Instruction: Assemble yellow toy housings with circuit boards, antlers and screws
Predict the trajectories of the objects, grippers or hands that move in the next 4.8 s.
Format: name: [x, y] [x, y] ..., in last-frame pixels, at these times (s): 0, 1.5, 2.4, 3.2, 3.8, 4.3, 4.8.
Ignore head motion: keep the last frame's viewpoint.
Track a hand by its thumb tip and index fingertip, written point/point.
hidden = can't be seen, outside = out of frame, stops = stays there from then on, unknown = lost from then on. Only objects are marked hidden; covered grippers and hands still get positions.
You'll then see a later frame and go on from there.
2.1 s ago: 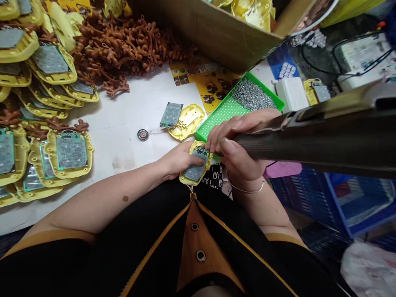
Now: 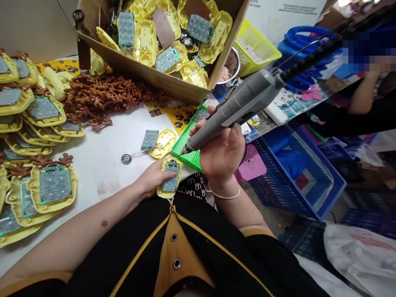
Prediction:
grey electric screwdriver: [238, 106] [242, 149] [252, 150] [258, 136] [274, 113] stops
yellow housing with fitted circuit board: [170, 177] [170, 179] [168, 166] [155, 156] [156, 160] [152, 162] [141, 181]
left hand: [181, 175]/[177, 163] [179, 177]/[178, 166] [171, 172]/[171, 160] [153, 162]/[157, 143] [153, 167]/[157, 147] [145, 172]/[151, 152] [153, 178]/[146, 164]
right hand: [231, 128]/[210, 111] [188, 158]/[188, 154] [218, 157]/[210, 148] [222, 165]/[232, 146] [162, 176]/[163, 170] [146, 177]/[152, 174] [166, 169]/[167, 174]

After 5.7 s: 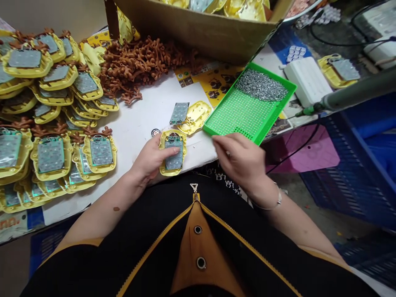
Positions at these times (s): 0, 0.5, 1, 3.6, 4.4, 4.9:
grey electric screwdriver: [356, 92] outside hidden hidden hidden hidden
yellow housing with fitted circuit board: [173, 153] [174, 155] [177, 158] [172, 165] [198, 169] [194, 168]
left hand: [185, 151]/[179, 138] [188, 154]/[181, 141] [191, 157]/[182, 144] [182, 165]/[183, 152] [195, 176]/[214, 160] [206, 169]/[203, 159]
right hand: [218, 142]/[213, 141] [371, 44]/outside unknown

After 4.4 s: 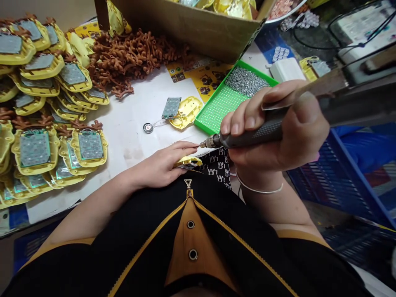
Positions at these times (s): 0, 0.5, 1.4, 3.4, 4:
grey electric screwdriver: [309, 111] [319, 120] [299, 120] hidden [373, 94]
yellow housing with fitted circuit board: [188, 162] [184, 161] [185, 159] [185, 159] [196, 148]
left hand: [185, 169]/[203, 153] [196, 162]/[194, 153] [197, 157]/[196, 150] [198, 158]/[195, 151] [210, 143]/[204, 139]
right hand: [301, 94]/[274, 102] [310, 103]/[291, 102] [256, 123]/[251, 108] unknown

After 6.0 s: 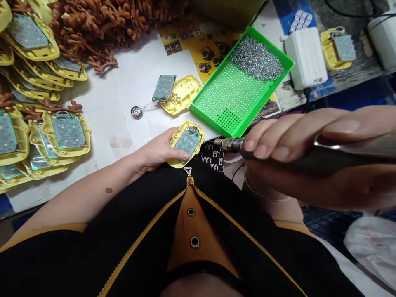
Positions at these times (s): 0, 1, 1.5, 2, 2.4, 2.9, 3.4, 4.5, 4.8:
grey electric screwdriver: hidden [288, 155] [283, 161] [274, 161] [286, 160] hidden hidden hidden hidden
yellow housing with fitted circuit board: [186, 144] [183, 130] [183, 130] [183, 130] [186, 136] [156, 137] [106, 134] [109, 141] [112, 140]
brown plastic antler piece: hidden hidden hidden hidden hidden hidden hidden [110, 97] [102, 101]
left hand: [194, 156]/[193, 136] [195, 143]/[193, 126] [195, 142]/[192, 126] [192, 142]/[189, 128] [194, 147]/[192, 128] [165, 150]/[162, 127] [108, 129]/[110, 117] [110, 135]/[117, 126] [115, 135]/[119, 125]

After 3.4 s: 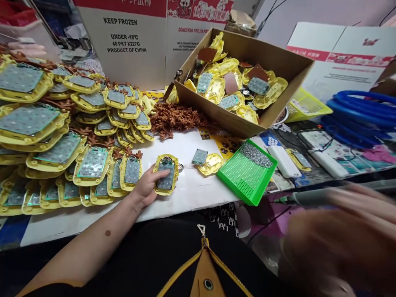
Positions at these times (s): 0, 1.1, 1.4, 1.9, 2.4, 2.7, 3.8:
yellow housing with fitted circuit board: [165, 175] [167, 181] [168, 181] [170, 181] [172, 187] [173, 189] [175, 193]
brown plastic antler piece: hidden [183, 154] [178, 155] [177, 160] [181, 164] [182, 167] [183, 177]
left hand: [173, 172]/[170, 164] [174, 177]/[172, 171] [177, 177]/[173, 171] [178, 178]/[174, 171] [180, 186]/[178, 178] [180, 188]/[179, 181] [182, 196]/[181, 189]
right hand: [255, 172]/[265, 166] [188, 158]/[190, 154] [185, 160]/[186, 156] [182, 164]/[184, 160] [180, 164]/[178, 158] [180, 169]/[178, 164] [182, 177]/[185, 173]

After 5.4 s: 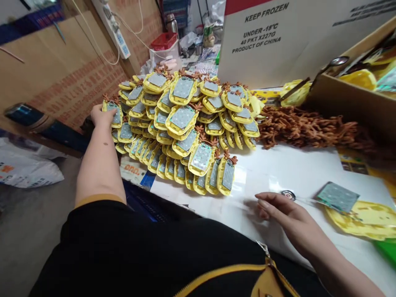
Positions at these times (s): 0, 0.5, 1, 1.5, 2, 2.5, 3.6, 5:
empty yellow housing shell: [365, 219] [365, 219] [330, 200] [276, 195] [279, 192] [285, 189] [319, 216] [316, 225]
circuit board with wired speaker: [337, 197] [337, 197] [337, 197] [310, 197] [316, 230] outside [353, 277] [371, 287]
right hand: [258, 201]/[255, 198] [316, 191]/[309, 186] [338, 211]/[331, 196] [326, 201]/[313, 189] [327, 222]/[291, 213] [372, 246]/outside [355, 223]/[364, 213] [368, 229]/[372, 223]

